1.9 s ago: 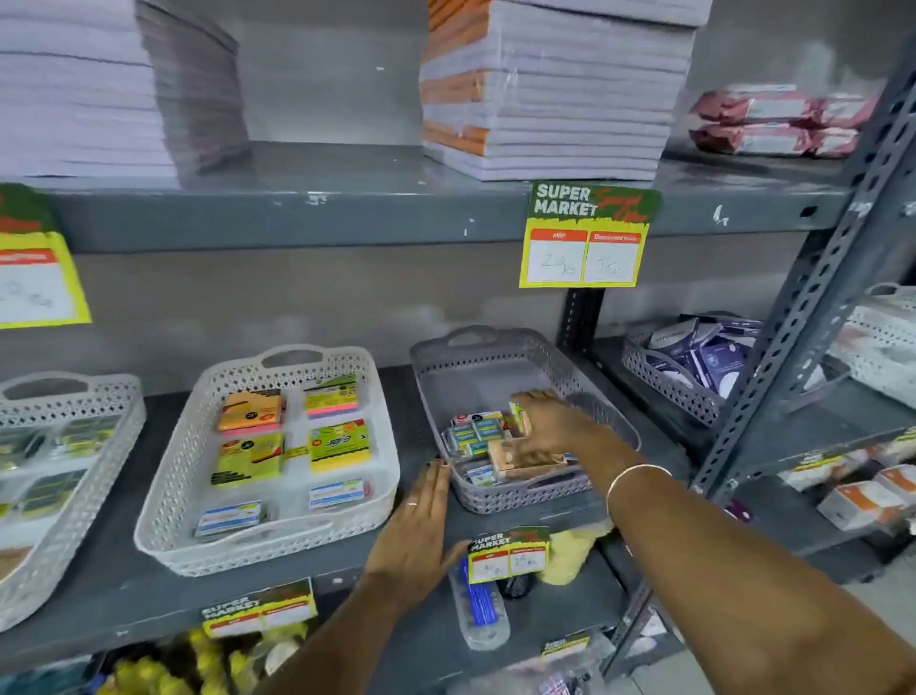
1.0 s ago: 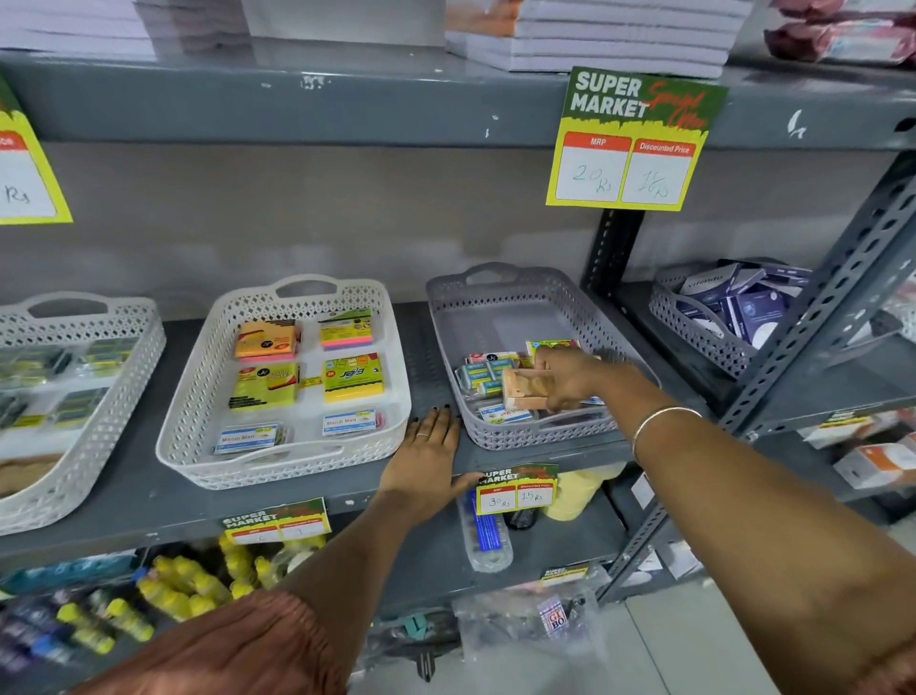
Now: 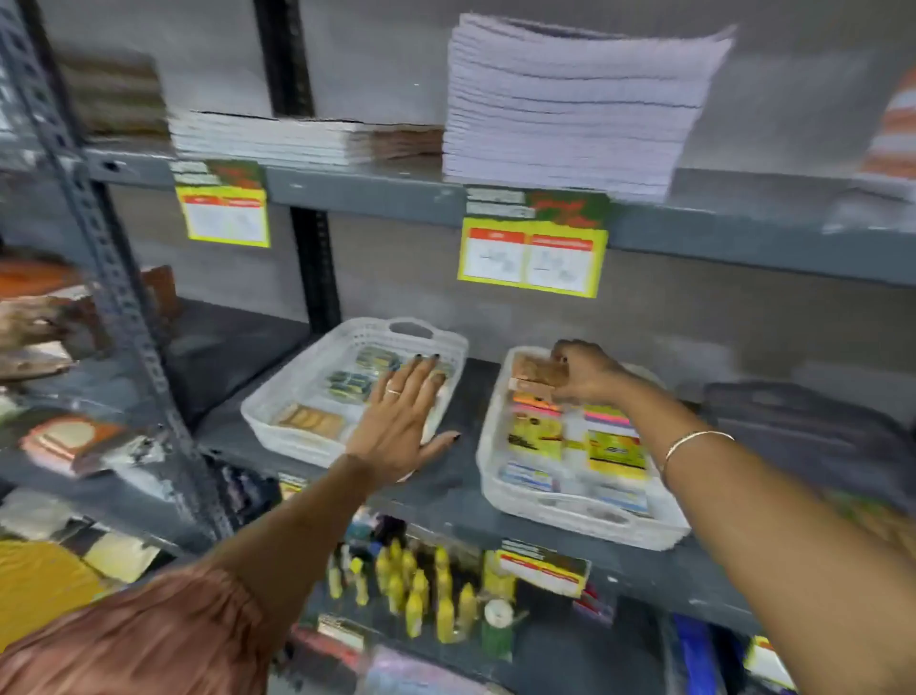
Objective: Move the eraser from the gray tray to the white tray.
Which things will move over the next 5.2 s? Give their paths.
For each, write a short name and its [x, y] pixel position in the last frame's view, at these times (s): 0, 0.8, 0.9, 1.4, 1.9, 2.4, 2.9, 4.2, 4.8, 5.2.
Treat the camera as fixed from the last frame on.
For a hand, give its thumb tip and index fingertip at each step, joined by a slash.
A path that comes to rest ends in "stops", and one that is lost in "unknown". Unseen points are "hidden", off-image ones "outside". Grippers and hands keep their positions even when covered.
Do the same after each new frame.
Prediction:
tan wooden box: [537, 373] [302, 397] [298, 402] [293, 407] [311, 410] stops
orange-tan wooden box: [848, 528] [848, 528] [848, 528] [848, 528] [848, 528] [848, 528] [828, 525] [845, 531] [845, 517] [744, 428]
left hand: [448, 423]/[419, 387] [245, 454]/[262, 399] [251, 461]/[264, 404] [258, 461]/[265, 409] [249, 452]/[247, 390] [425, 412]/[418, 353] [826, 607]/[782, 495] [750, 614]/[729, 534] [751, 613]/[735, 535] [683, 590]/[676, 527]
right hand: [533, 398]/[541, 369] [311, 419]/[333, 393] [308, 424]/[328, 401] [304, 434]/[312, 394] [306, 399]/[332, 348] [531, 391]/[558, 354] [861, 539]/[886, 502] [889, 546]/[890, 520] [880, 539]/[886, 512] [745, 444]/[751, 411]

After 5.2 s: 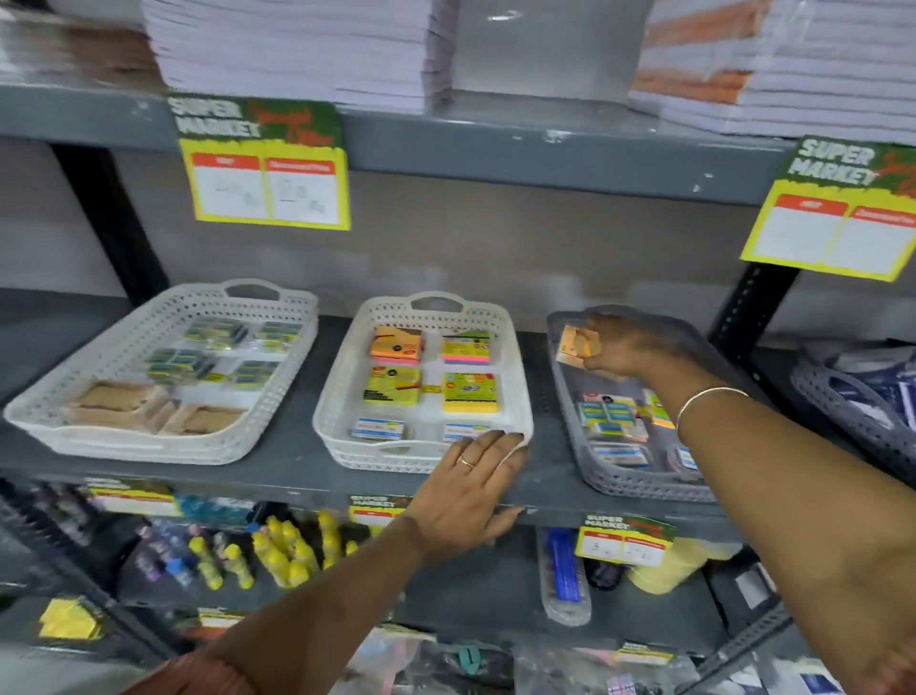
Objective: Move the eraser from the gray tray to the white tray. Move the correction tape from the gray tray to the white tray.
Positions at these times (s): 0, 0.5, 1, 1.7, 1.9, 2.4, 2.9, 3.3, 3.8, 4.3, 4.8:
orange-tan wooden box: [578, 347] [321, 326] [229, 401] [217, 407] [206, 406] [198, 406] stops
clear case with blue-white label: [620, 454] [620, 454] [620, 454] [620, 454] [620, 454] [620, 454] [620, 454] [620, 454] [606, 450] [588, 391] [469, 374]
left hand: [508, 503]/[504, 448] [149, 421]/[137, 364] [77, 428]/[110, 385] [74, 425]/[109, 384] [72, 426]/[106, 381] [184, 391]/[195, 326] [572, 447]/[551, 362] [597, 511]/[567, 430] [570, 510]/[564, 452] [486, 557]/[493, 497] [345, 492]/[318, 462]
right hand: [567, 362]/[574, 331] [266, 344]/[288, 315] [184, 414]/[205, 383] [201, 430]/[210, 389] [187, 429]/[206, 377] [296, 335]/[323, 292] [617, 399]/[621, 361] [616, 454]/[614, 417] [628, 452]/[608, 431] [603, 408]/[594, 371] [479, 397]/[472, 358]

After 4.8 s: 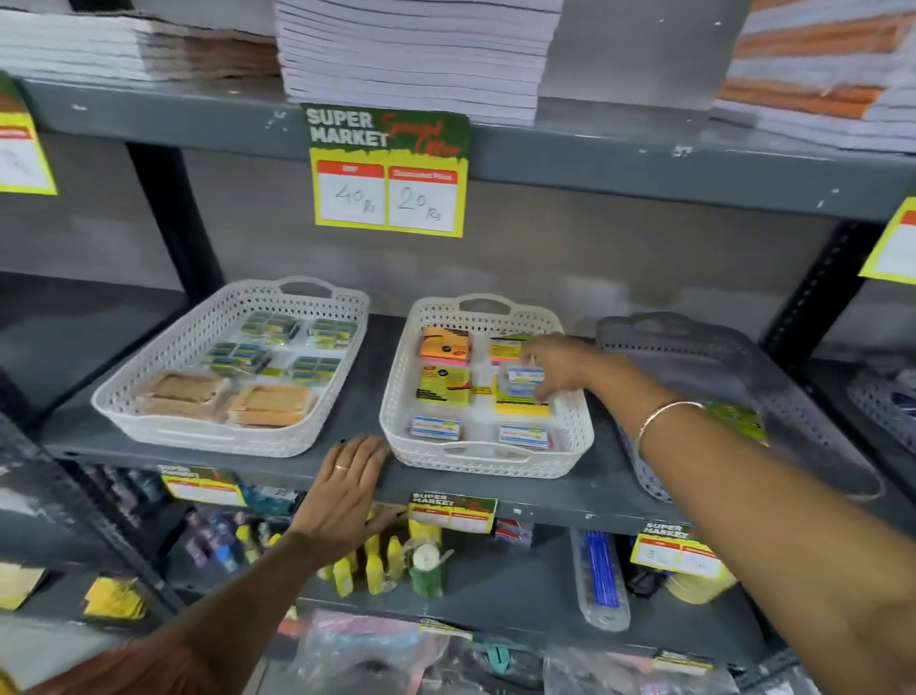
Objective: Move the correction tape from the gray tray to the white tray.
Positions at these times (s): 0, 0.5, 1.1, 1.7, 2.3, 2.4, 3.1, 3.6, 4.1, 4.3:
clear case with blue-white label: [521, 380] [509, 426] [516, 429] stops
green-blue eraser pack: [649, 423] [649, 423] [649, 423] [633, 384] [617, 345] [595, 329] [373, 292] [278, 334] [282, 365] [283, 365]
left hand: [406, 494]/[374, 462] [400, 499]/[372, 431] [402, 495]/[375, 426] [401, 495]/[374, 426] [401, 496]/[372, 427] [400, 497]/[373, 426] [356, 473]/[329, 419] [202, 427]/[214, 385] [208, 419]/[222, 392] [201, 416]/[222, 390]
right hand: [535, 404]/[525, 364] [522, 448]/[512, 412] [587, 341]/[585, 337] [648, 420]/[647, 399] [637, 355]/[655, 331] [602, 351]/[623, 317] [391, 319]/[405, 274] [288, 361]/[304, 331] [299, 379]/[308, 348] [304, 383]/[310, 349]

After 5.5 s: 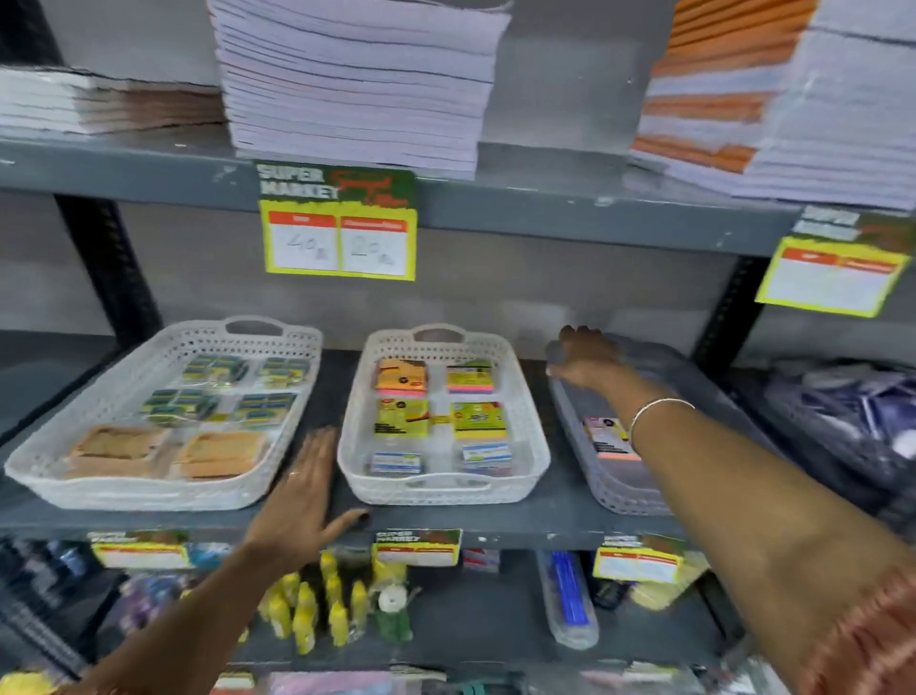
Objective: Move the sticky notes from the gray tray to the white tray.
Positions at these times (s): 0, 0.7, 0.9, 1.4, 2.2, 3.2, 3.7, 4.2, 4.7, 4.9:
pink-black sticky note pack: [611, 438] [603, 438] [603, 437] [610, 403] [405, 404] [404, 414] stops
green sticky note pack: [678, 432] [678, 432] [678, 432] [678, 432] [678, 432] [678, 432] [678, 432] [678, 432] [662, 434] [647, 432]
left hand: [371, 503]/[332, 436] [371, 534]/[339, 470] [369, 537]/[337, 472] [370, 536]/[341, 466] [377, 531]/[341, 477] [371, 532]/[338, 464] [374, 529]/[339, 463] [367, 536]/[336, 476] stops
right hand: [545, 368]/[562, 341] [630, 465]/[611, 419] [629, 460]/[613, 416] [607, 432]/[618, 386] [414, 423]/[415, 380] [407, 396]/[423, 360] [585, 377]/[589, 368] [608, 428]/[613, 422] [614, 431]/[626, 414] [618, 440]/[631, 419]

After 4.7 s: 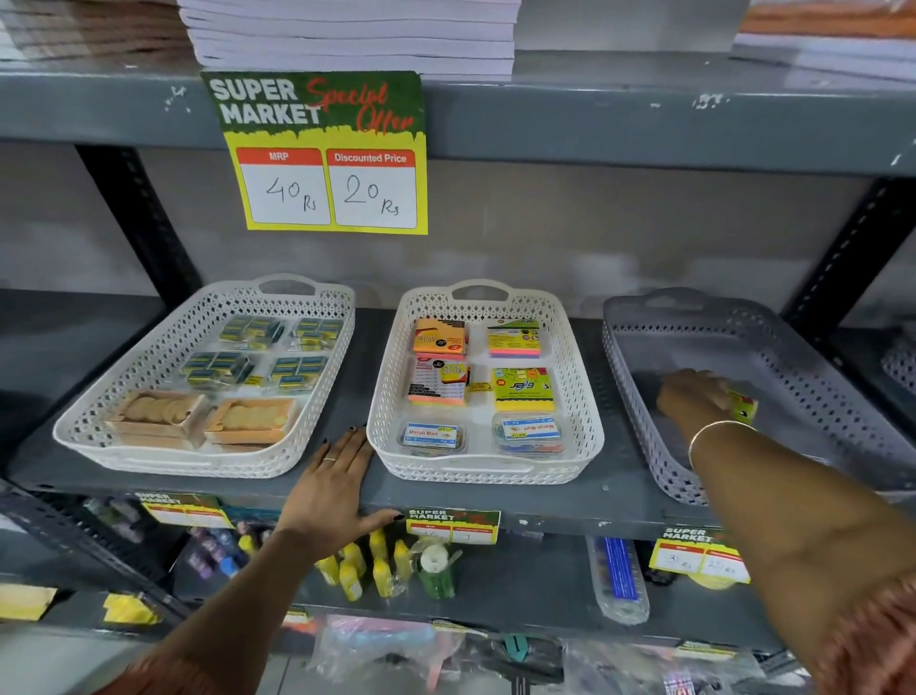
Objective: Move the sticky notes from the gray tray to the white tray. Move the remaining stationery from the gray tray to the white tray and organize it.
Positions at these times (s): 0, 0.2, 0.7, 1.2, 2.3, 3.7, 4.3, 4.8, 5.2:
green sticky note pack: [739, 407] [719, 404] [671, 398] [673, 407] [518, 382] stops
clear case with blue-white label: [784, 467] [784, 467] [784, 467] [784, 467] [784, 467] [784, 467] [789, 467] [757, 421] [594, 325]
left hand: [399, 510]/[369, 442] [400, 509]/[368, 441] [403, 502]/[367, 442] [401, 509]/[370, 435] [402, 506]/[372, 434] [597, 620]/[591, 534] [654, 520]/[635, 452] [655, 522]/[648, 455] [546, 483]/[530, 408]
right hand: [678, 402]/[693, 383] [681, 412]/[699, 388] [661, 397]/[696, 378] [675, 402]/[701, 381] [510, 402]/[519, 361] [740, 396]/[741, 371] [802, 456]/[792, 429] [752, 436]/[743, 402] [580, 346]/[584, 320]

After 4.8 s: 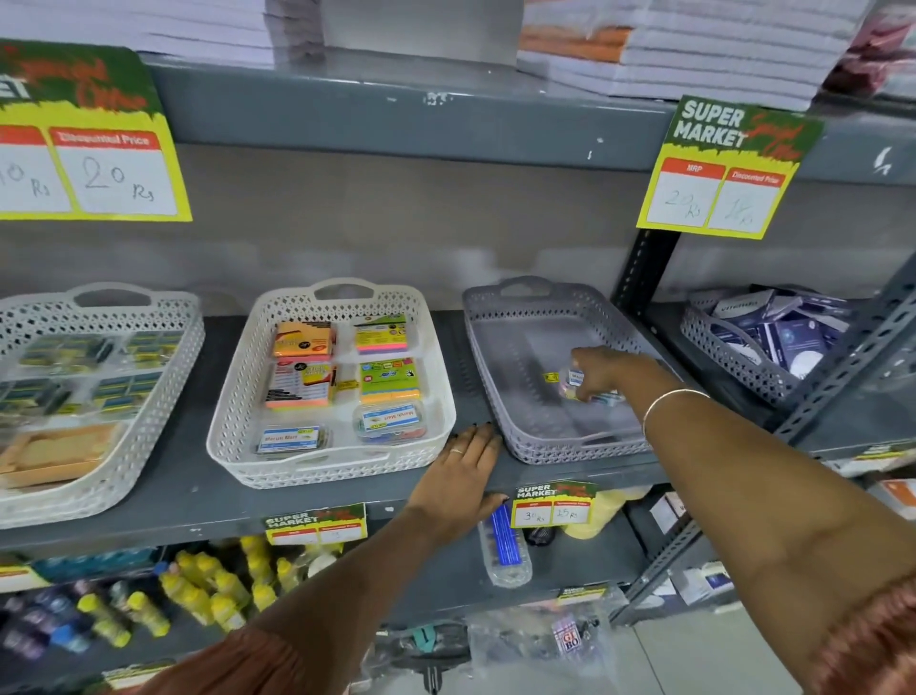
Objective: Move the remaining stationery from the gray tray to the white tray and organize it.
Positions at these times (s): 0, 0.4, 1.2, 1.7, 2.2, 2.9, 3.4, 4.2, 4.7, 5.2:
clear case with blue-white label: [580, 383] [434, 312] [273, 420] [274, 424] [294, 424] stops
left hand: [506, 484]/[498, 425] [396, 465]/[378, 396] [241, 522]/[211, 451] [238, 521]/[213, 446] [231, 518]/[207, 453] [286, 448]/[287, 386] [288, 425]/[295, 425] [155, 379]/[141, 339] outside outside
right hand: [582, 397]/[575, 369] [429, 333]/[434, 309] [285, 439]/[285, 404] [296, 447]/[270, 403] [293, 449]/[285, 382] [397, 428]/[376, 397] [392, 429]/[374, 395] [257, 369]/[258, 322] [57, 477]/[69, 421] [63, 476]/[72, 430]

